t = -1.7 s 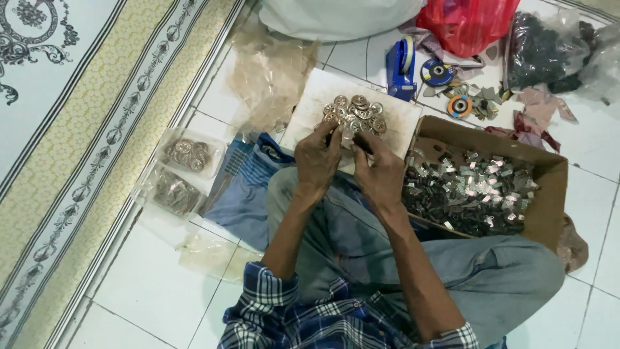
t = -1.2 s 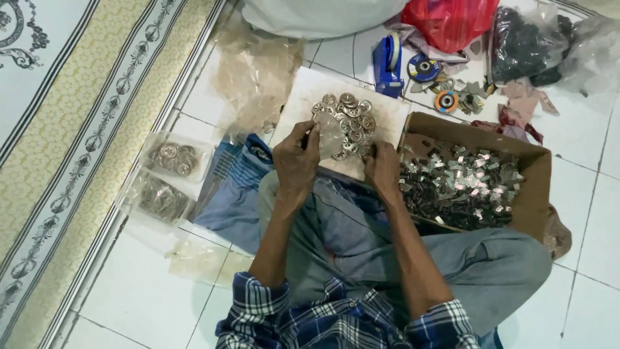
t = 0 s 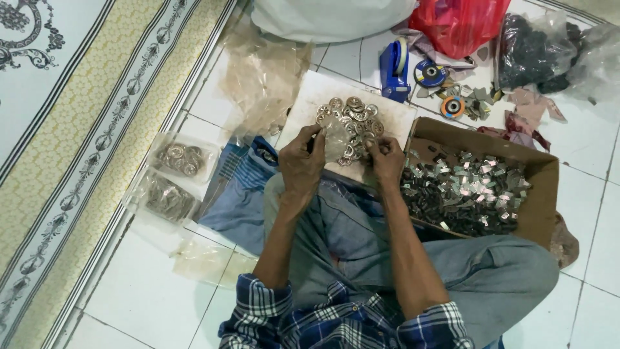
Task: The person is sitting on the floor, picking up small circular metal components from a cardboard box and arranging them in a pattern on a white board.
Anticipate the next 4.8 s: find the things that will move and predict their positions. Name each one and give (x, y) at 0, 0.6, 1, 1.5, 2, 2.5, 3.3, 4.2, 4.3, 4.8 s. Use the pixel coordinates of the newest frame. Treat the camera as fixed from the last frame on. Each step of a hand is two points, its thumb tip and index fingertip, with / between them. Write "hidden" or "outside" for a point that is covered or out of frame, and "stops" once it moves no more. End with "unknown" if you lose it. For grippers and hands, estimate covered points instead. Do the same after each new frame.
small clear plastic bag: (334, 139) (352, 144) (340, 133) (334, 127) (352, 149) (343, 136) (337, 134) (354, 146) (354, 144) (347, 133)
round metal disc: (384, 148) (362, 135) hidden hidden hidden hidden hidden hidden hidden hidden
round metal disc: hidden hidden (351, 152) (366, 149) (361, 135) hidden hidden hidden hidden hidden
left hand: (321, 131)/(324, 131) (343, 125)/(344, 123) (327, 121)/(329, 119) (322, 122)/(324, 121) (347, 129)/(349, 128) (329, 121)/(331, 119) (324, 127)/(325, 127) (345, 131)/(344, 128) (349, 132)/(347, 130) (332, 121)/(334, 118)
right hand: (371, 141)/(377, 141) (362, 135)/(365, 126) (344, 163)/(358, 146) (359, 149)/(368, 145) (365, 138)/(364, 130) (395, 141)/(394, 135) (375, 138)/(377, 121) (365, 142)/(363, 132) (363, 142)/(360, 133) (379, 132)/(377, 116)

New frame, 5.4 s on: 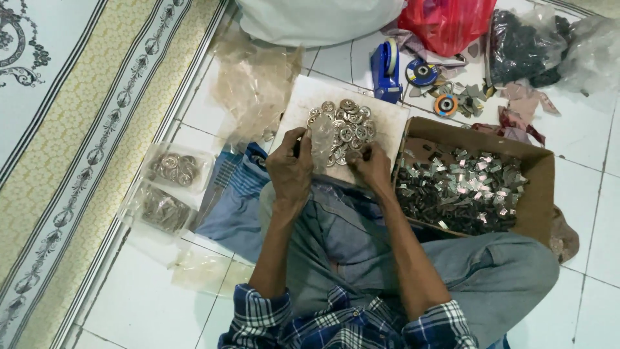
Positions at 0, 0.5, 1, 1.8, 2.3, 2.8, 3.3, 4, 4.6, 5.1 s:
small clear plastic bag: (322, 141) (325, 138) (347, 147) (322, 140) (321, 141) (320, 142) (326, 142) (330, 141) (325, 152) (313, 149)
round metal disc: (355, 156) (362, 143) (352, 133) hidden hidden hidden hidden hidden hidden hidden
round metal disc: hidden hidden hidden hidden hidden hidden (372, 145) (374, 149) (326, 137) hidden
left hand: (307, 131)/(310, 132) (313, 132)/(315, 131) (337, 136)/(336, 132) (310, 138)/(311, 136) (306, 140)/(308, 139) (308, 141)/(308, 138) (314, 141)/(315, 140) (317, 141)/(318, 140) (318, 139)/(320, 136) (305, 138)/(306, 135)
right hand: (354, 159)/(362, 151) (371, 141)/(374, 130) (361, 137)/(361, 131) (343, 150)/(350, 126) (339, 145)/(339, 128) (345, 145)/(347, 135) (372, 148)/(374, 146) (372, 149)/(378, 139) (327, 151)/(321, 128) (353, 150)/(352, 142)

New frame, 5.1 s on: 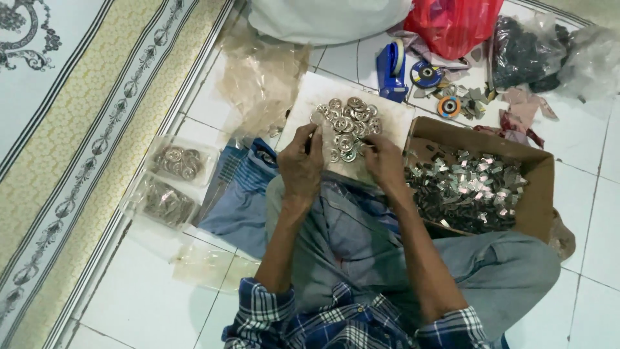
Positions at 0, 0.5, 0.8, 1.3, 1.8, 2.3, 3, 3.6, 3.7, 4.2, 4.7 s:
small clear plastic bag: (326, 139) (322, 147) (326, 145) (349, 133) (349, 149) (339, 131) (344, 135) (340, 152) (340, 150) (325, 111) (327, 127)
round metal disc: hidden (360, 148) (364, 149) (379, 153) (353, 140) hidden hidden hidden hidden hidden hidden
round metal disc: hidden hidden hidden hidden hidden hidden (368, 158) (345, 141) (345, 141) hidden hidden
left hand: (319, 127)/(320, 125) (314, 133)/(316, 133) (318, 133)/(320, 134) (342, 126)/(343, 123) (343, 134)/(346, 130) (329, 117)/(330, 115) (335, 125)/(336, 124) (335, 136)/(335, 133) (334, 132)/(334, 129) (312, 97)/(314, 100) (313, 106)/(317, 108)
right hand: (361, 144)/(361, 136) (355, 152)/(362, 146) (362, 152)/(370, 143) (372, 154)/(377, 148) (356, 144)/(352, 131) (368, 143)/(368, 137) (369, 155)/(376, 150) (345, 145)/(346, 132) (345, 141)/(345, 128) (337, 162)/(336, 146) (367, 148)/(371, 133)

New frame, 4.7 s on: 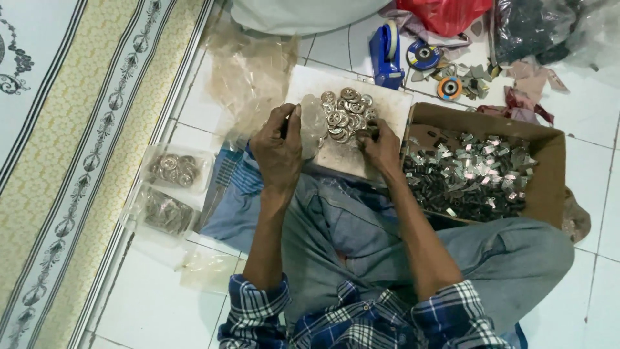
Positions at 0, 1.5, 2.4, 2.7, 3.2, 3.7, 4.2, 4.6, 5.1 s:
small clear plastic bag: (311, 126) (339, 137) (317, 129) (312, 128) (311, 132) (313, 128) (331, 122) (341, 131) (339, 132)
round metal disc: (365, 135) (349, 126) hidden hidden hidden hidden hidden hidden hidden
round metal disc: hidden hidden hidden hidden hidden (342, 135) (344, 140) (363, 136) (368, 138)
left hand: (295, 105)/(299, 107) (327, 123)/(328, 122) (303, 120)/(308, 121) (295, 116)/(304, 122) (299, 121)/(302, 121) (296, 119)/(301, 120) (318, 116)/(321, 117) (328, 120)/(329, 116) (328, 120)/(331, 117)
right hand: (362, 139)/(365, 123) (351, 131)/(350, 122) (358, 151)/(364, 143) (365, 151)/(364, 136) (352, 150)/(354, 137) (342, 136)/(348, 130) (344, 145)/(350, 141) (366, 142)/(369, 126) (365, 138)/(371, 130)

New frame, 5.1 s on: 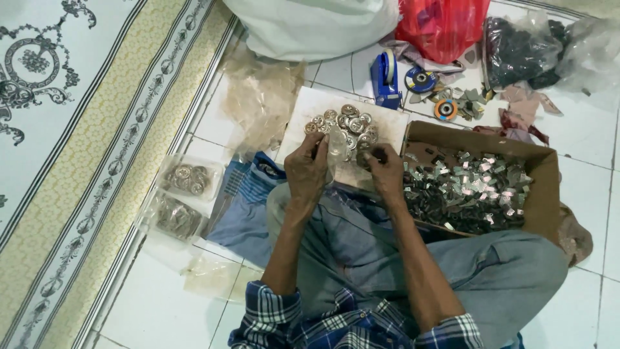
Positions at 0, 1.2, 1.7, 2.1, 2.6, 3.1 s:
small clear plastic bag: (336, 149) (321, 154) (313, 162) (314, 162) (321, 163) (349, 151)
round metal disc: hidden hidden hidden (355, 125) (355, 140) (375, 136)
left hand: (326, 139)/(329, 136) (305, 149)/(307, 147) (293, 158)/(297, 155) (296, 159)/(299, 156) (305, 161)/(309, 159) (335, 141)/(338, 138)
right hand: (364, 156)/(369, 149) (362, 140)/(360, 136) (344, 143)/(349, 136) (353, 131)/(355, 117) (352, 145)/(353, 131) (376, 142)/(387, 136)

